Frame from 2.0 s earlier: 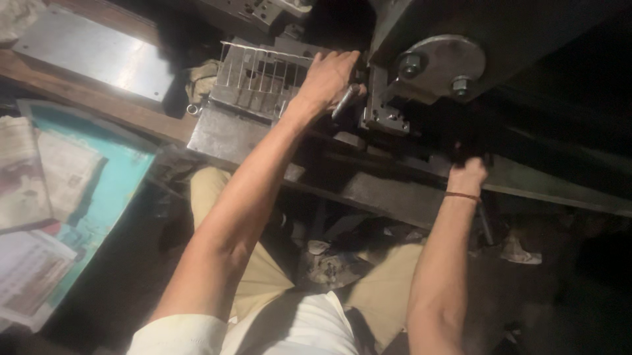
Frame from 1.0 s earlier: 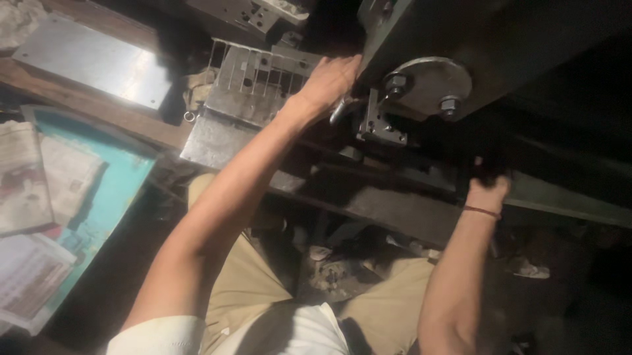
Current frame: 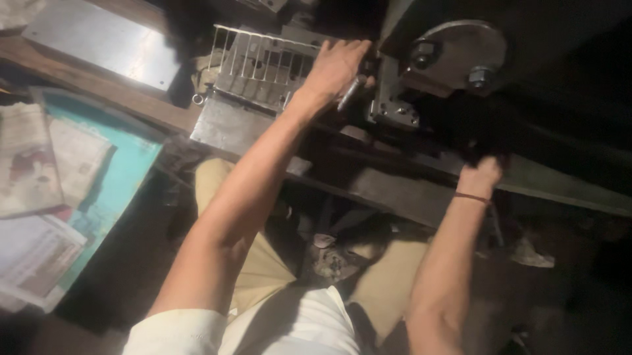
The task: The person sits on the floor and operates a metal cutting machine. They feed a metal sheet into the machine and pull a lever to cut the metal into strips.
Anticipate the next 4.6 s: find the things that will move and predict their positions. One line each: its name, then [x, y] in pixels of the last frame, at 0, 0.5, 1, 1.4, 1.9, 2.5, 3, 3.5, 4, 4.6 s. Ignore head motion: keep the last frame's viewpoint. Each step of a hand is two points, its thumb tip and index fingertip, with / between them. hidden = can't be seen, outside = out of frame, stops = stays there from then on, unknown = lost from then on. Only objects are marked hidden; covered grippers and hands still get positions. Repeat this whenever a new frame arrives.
slotted metal sheet strip: [265, 59] [266, 60] [265, 56] [259, 45] [255, 51] [260, 55] [259, 55] [257, 54] [256, 50] [245, 41]
left hand: [372, 77]/[365, 38] [376, 82]/[367, 39] [376, 81]/[367, 38] [364, 78]/[369, 38] [359, 74]/[372, 38] [372, 78]/[367, 36] [371, 79]/[366, 35] [371, 79]/[366, 36] [369, 79]/[366, 37] [356, 64]/[367, 37]
right hand: [503, 138]/[499, 127] [498, 136]/[496, 124] [505, 148]/[499, 132] [511, 150]/[504, 135] [521, 155]/[517, 142] [501, 132]/[500, 123] [499, 137]/[496, 128] [494, 139]/[492, 126] [501, 148]/[499, 131] [515, 153]/[510, 138]

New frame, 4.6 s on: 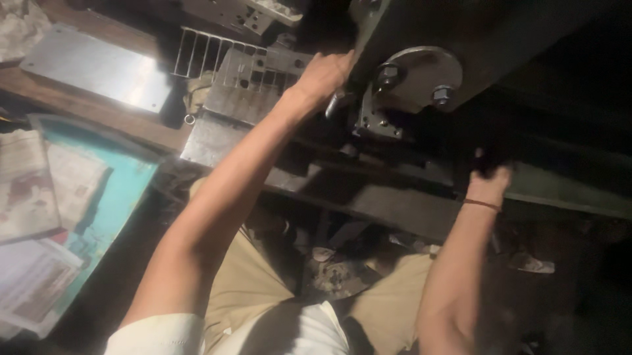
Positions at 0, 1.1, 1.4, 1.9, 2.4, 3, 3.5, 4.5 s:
slotted metal sheet strip: [237, 61] [254, 73] [253, 73] [248, 73] [245, 68] [235, 60] [244, 71] [244, 68]
left hand: [344, 77]/[354, 50] [367, 93]/[360, 53] [368, 91]/[358, 52] [366, 92]/[355, 51] [359, 88]/[355, 50] [350, 82]/[351, 50] [363, 89]/[355, 47] [364, 88]/[355, 45]
right hand: [514, 155]/[508, 140] [498, 139]/[495, 128] [499, 140]/[497, 129] [499, 146]/[494, 130] [505, 145]/[499, 132] [517, 155]/[511, 135] [499, 137]/[494, 121] [496, 146]/[491, 127]

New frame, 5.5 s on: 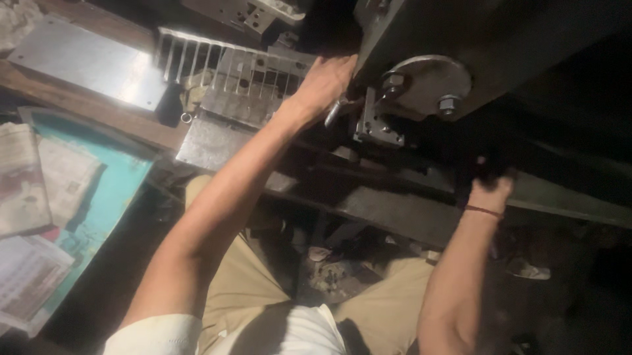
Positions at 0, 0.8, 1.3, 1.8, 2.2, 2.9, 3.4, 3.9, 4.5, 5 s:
left hand: [348, 79]/[353, 54] [362, 98]/[354, 53] [362, 97]/[355, 56] [361, 97]/[353, 55] [360, 99]/[353, 57] [343, 85]/[352, 57] [363, 96]/[356, 55] stops
right hand: [515, 162]/[510, 144] [496, 151]/[490, 135] [490, 146]/[487, 132] [490, 155]/[485, 138] [495, 153]/[490, 136] [512, 161]/[504, 141] [498, 150]/[493, 133] [495, 147]/[494, 135] [496, 150]/[491, 133] [498, 153]/[493, 136]

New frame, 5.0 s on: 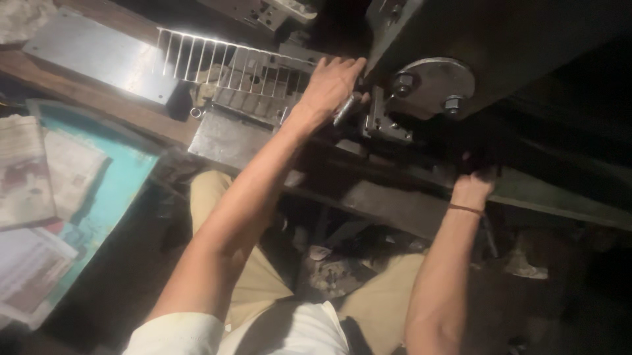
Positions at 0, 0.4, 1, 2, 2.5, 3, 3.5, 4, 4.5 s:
slotted metal sheet strip: [233, 67] [227, 70] [223, 69] [230, 72] [231, 69] [228, 67] [214, 56] [228, 70] [229, 69]
left hand: [366, 97]/[361, 57] [347, 90]/[357, 60] [362, 93]/[354, 60] [367, 99]/[360, 59] [370, 97]/[362, 57] [362, 96]/[362, 57] [359, 89]/[363, 59] [364, 88]/[361, 54] [366, 96]/[362, 57]
right hand: [499, 155]/[494, 138] [511, 160]/[508, 145] [508, 160]/[501, 144] [492, 149]/[491, 138] [502, 164]/[497, 145] [507, 161]/[500, 144] [517, 159]/[507, 139] [493, 148]/[489, 135] [495, 149]/[490, 134]

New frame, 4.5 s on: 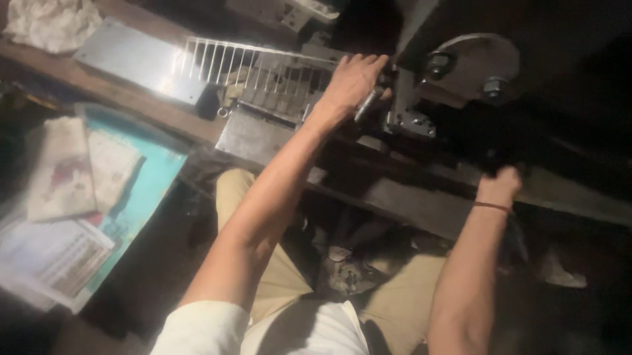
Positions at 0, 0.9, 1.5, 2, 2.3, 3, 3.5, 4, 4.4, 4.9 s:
slotted metal sheet strip: [252, 69] [257, 71] [252, 69] [252, 64] [259, 66] [266, 75] [258, 73] [253, 61] [251, 67] [242, 66]
left hand: [389, 94]/[385, 54] [394, 88]/[396, 50] [390, 89]/[392, 58] [395, 86]/[394, 48] [401, 88]/[404, 56] [401, 87]/[401, 61] [399, 86]/[399, 62] [396, 90]/[397, 56] [393, 93]/[389, 55] [391, 80]/[382, 47]
right hand: [525, 149]/[521, 133] [551, 160]/[539, 134] [554, 158]/[549, 141] [550, 158]/[545, 138] [539, 152]/[536, 136] [536, 152]/[538, 138] [541, 163]/[538, 144] [548, 164]/[543, 144] [558, 165]/[552, 146] [547, 150]/[538, 132]

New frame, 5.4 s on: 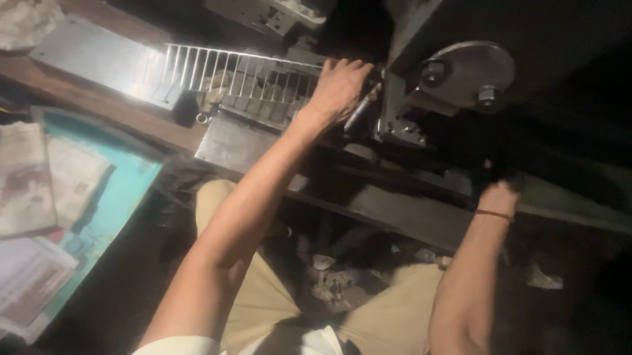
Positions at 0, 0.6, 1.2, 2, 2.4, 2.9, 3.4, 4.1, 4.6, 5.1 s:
slotted metal sheet strip: [232, 75] [236, 75] [231, 71] [237, 73] [238, 75] [237, 72] [233, 67] [233, 72] [231, 77] [231, 89]
left hand: [378, 88]/[368, 63] [358, 84]/[373, 61] [380, 98]/[370, 55] [381, 100]/[374, 55] [384, 100]/[379, 59] [382, 99]/[384, 61] [382, 96]/[380, 57] [382, 101]/[376, 58] [381, 101]/[380, 63] [383, 104]/[379, 64]
right hand: [519, 159]/[514, 143] [509, 160]/[508, 150] [500, 154]/[499, 143] [505, 158]/[502, 147] [509, 157]/[508, 144] [517, 163]/[513, 149] [528, 167]/[525, 147] [509, 153]/[507, 144] [507, 155]/[505, 146] [511, 165]/[504, 145]

